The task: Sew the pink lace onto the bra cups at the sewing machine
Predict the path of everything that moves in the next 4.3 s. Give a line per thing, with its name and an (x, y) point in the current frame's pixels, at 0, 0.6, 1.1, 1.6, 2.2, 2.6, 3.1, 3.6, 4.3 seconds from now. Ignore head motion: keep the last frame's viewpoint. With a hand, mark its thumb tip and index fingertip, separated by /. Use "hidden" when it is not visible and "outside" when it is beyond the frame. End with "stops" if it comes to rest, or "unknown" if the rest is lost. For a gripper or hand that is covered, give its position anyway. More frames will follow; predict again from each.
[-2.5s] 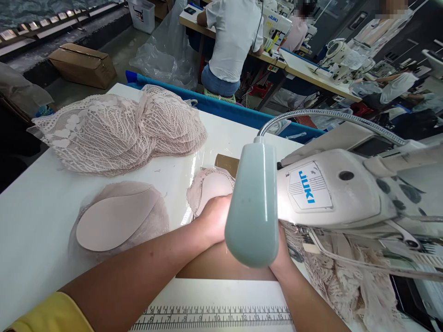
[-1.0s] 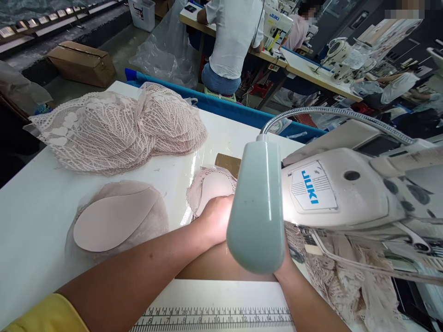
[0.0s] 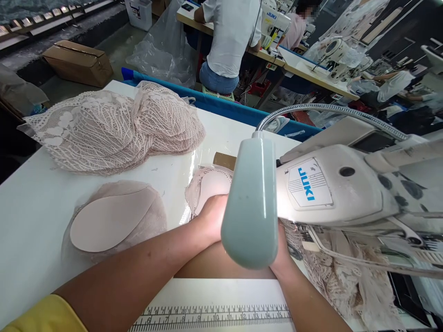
pink bra cup with lace: (212, 191) (212, 191) (212, 191) (212, 191) (212, 191) (212, 191) (212, 191) (214, 191) (189, 226)
left hand: (242, 209)/(237, 218) (242, 209)/(240, 218) (243, 210)/(243, 218) (240, 212)/(244, 213) (240, 220)/(242, 211) (237, 224)/(241, 203) (122, 255)/(123, 222) (207, 233)/(222, 222) (194, 285)/(209, 272)
right hand: (250, 213)/(243, 212) (250, 211)/(242, 209) (255, 213)/(247, 214) (275, 214)/(267, 206) (283, 214)/(275, 208) (270, 251)/(256, 237) (273, 273)/(262, 254) (249, 250)/(239, 231) (250, 253)/(248, 262)

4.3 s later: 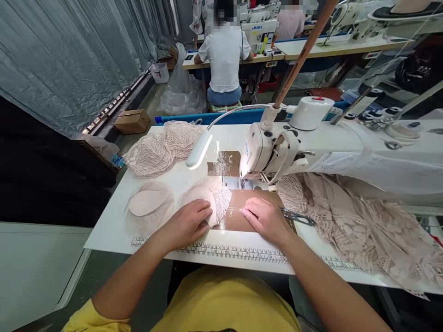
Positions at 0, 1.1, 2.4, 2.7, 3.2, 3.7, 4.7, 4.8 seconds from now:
pink bra cup with lace: (206, 202) (215, 211) (225, 217) (224, 215) (221, 206) stops
left hand: (206, 223)/(215, 217) (224, 231)/(227, 234) (237, 201)/(243, 191) (238, 200)/(244, 188) (239, 208)/(239, 203) (235, 205)/(233, 208) (240, 216)/(246, 211) (240, 216)/(246, 212)
right hand: (245, 209)/(247, 217) (246, 212)/(242, 215) (255, 202)/(245, 199) (254, 200)/(245, 195) (263, 202)/(250, 196) (257, 221)/(245, 217) (264, 223)/(247, 215) (264, 220)/(248, 212)

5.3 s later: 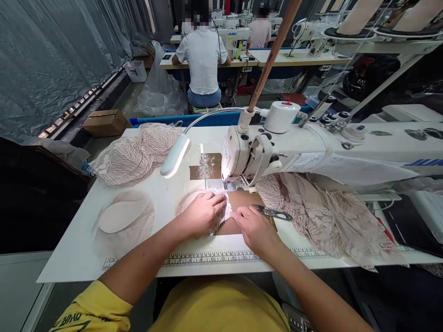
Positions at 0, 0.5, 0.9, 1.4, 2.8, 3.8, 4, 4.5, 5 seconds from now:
pink bra cup with lace: (205, 209) (202, 202) (201, 193) (200, 189) (206, 208) (208, 201) (207, 199) (206, 189) (205, 186)
left hand: (216, 214)/(228, 204) (217, 206)/(227, 195) (217, 200)/(225, 191) (216, 198)/(226, 192) (218, 199)/(213, 200) (221, 201)/(228, 194) (220, 200)/(228, 194) (221, 196)/(227, 191) (222, 204)/(227, 195)
right hand: (245, 220)/(233, 219) (239, 212)/(232, 215) (237, 205)/(228, 205) (235, 200)/(225, 196) (240, 199)/(231, 195) (234, 200)/(227, 195) (234, 199)/(226, 195) (236, 199)/(226, 196) (237, 198)/(228, 193)

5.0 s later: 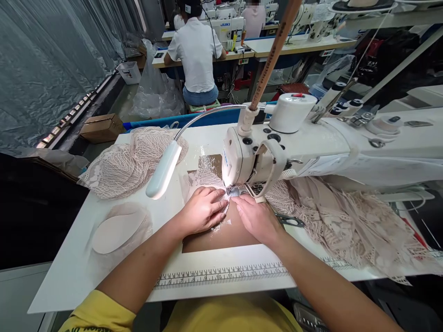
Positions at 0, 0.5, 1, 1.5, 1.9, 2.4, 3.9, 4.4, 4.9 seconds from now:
pink bra cup with lace: (205, 194) (204, 194) (203, 193) (203, 193) (202, 195) (202, 193) (193, 182) (186, 177) (186, 177)
pink bra cup with lace: (119, 232) (119, 232) (119, 232) (119, 232) (119, 232) (119, 232) (119, 232) (189, 264) (218, 229)
left hand: (225, 214)/(230, 202) (224, 211)/(230, 204) (224, 212)/(224, 210) (226, 211)/(228, 204) (224, 215)/(230, 209) (222, 213)/(228, 208) (183, 200)/(174, 183) (179, 248)/(178, 245) (207, 194)/(209, 196)
right hand: (241, 205)/(232, 200) (239, 207)/(228, 201) (239, 213)/(228, 210) (241, 207)/(229, 202) (242, 210)/(230, 205) (241, 212)/(231, 211) (237, 211)/(228, 204) (238, 213)/(229, 208) (234, 220)/(233, 225)

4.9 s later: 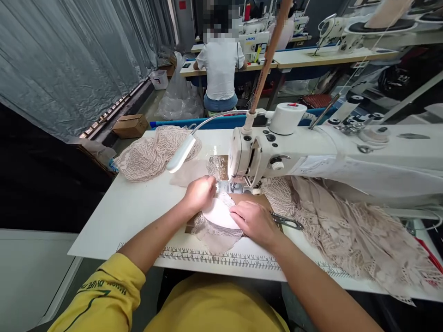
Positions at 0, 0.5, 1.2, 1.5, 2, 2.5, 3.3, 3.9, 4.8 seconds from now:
pink bra cup with lace: (219, 219) (222, 225) (215, 211) (214, 209) (212, 203) (209, 203) (211, 197) (211, 191) (212, 188)
left hand: (213, 187)/(215, 189) (227, 208)/(232, 202) (221, 201)/(230, 195) (226, 208)/(232, 203) (224, 200)/(230, 196) (226, 205)/(236, 200) (224, 201)/(234, 195) (225, 200)/(231, 192) (225, 202)/(230, 199)
right hand: (234, 211)/(233, 216) (236, 207)/(231, 199) (244, 201)/(234, 196) stops

